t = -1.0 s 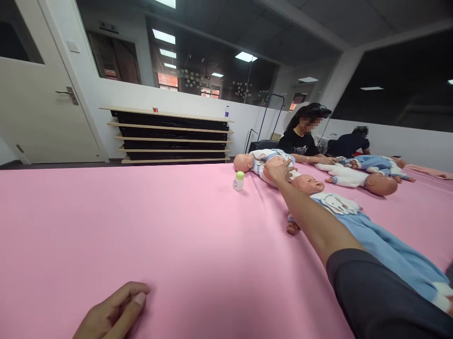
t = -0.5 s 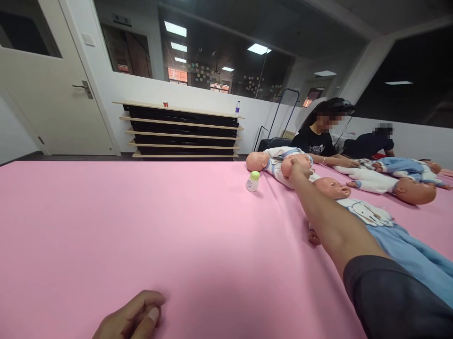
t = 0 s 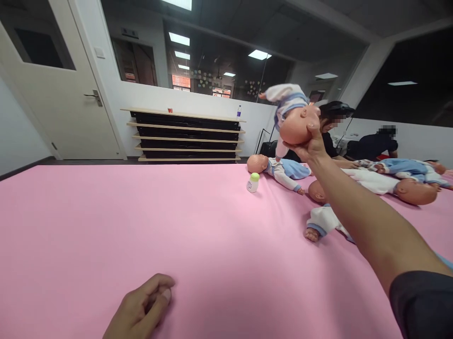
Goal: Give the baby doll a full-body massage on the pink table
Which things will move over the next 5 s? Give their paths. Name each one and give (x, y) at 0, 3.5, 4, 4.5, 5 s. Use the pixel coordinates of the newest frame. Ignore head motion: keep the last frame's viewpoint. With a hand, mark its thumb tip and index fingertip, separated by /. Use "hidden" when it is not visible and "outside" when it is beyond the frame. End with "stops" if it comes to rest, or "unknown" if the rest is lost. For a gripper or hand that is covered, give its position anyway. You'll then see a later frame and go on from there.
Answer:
baby doll in blue and white elephant romper: (292, 105) (178, 233) (175, 236) (187, 239) (185, 237)

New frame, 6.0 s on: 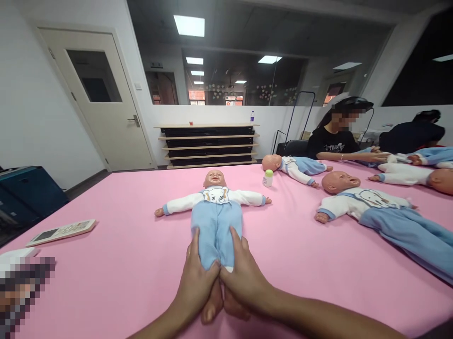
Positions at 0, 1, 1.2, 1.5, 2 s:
left hand: (218, 258)/(200, 228) (214, 197)/(209, 185) (212, 173)/(208, 167) (211, 163)/(212, 164) (214, 171)/(215, 170)
right hand: (224, 265)/(233, 226) (228, 204)/(227, 191) unknown

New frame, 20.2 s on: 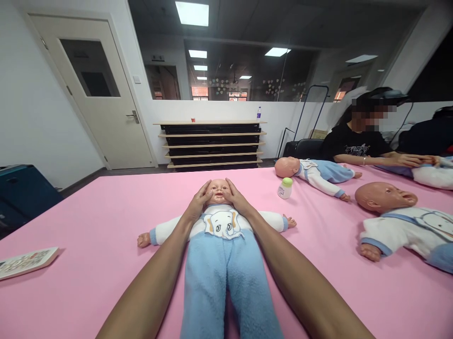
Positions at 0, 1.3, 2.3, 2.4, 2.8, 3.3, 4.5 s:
left hand: (214, 191)/(212, 180) (218, 201)/(211, 181) (216, 198)/(211, 181) (214, 196)/(211, 181) (218, 199)/(211, 181) (214, 194)/(211, 181) (218, 200)/(210, 181)
right hand: (224, 191)/(227, 178) (223, 203)/(228, 179) (225, 198)/(227, 179) (226, 195)/(228, 179) (223, 198)/(228, 179) (226, 194)/(227, 179) (223, 200)/(228, 179)

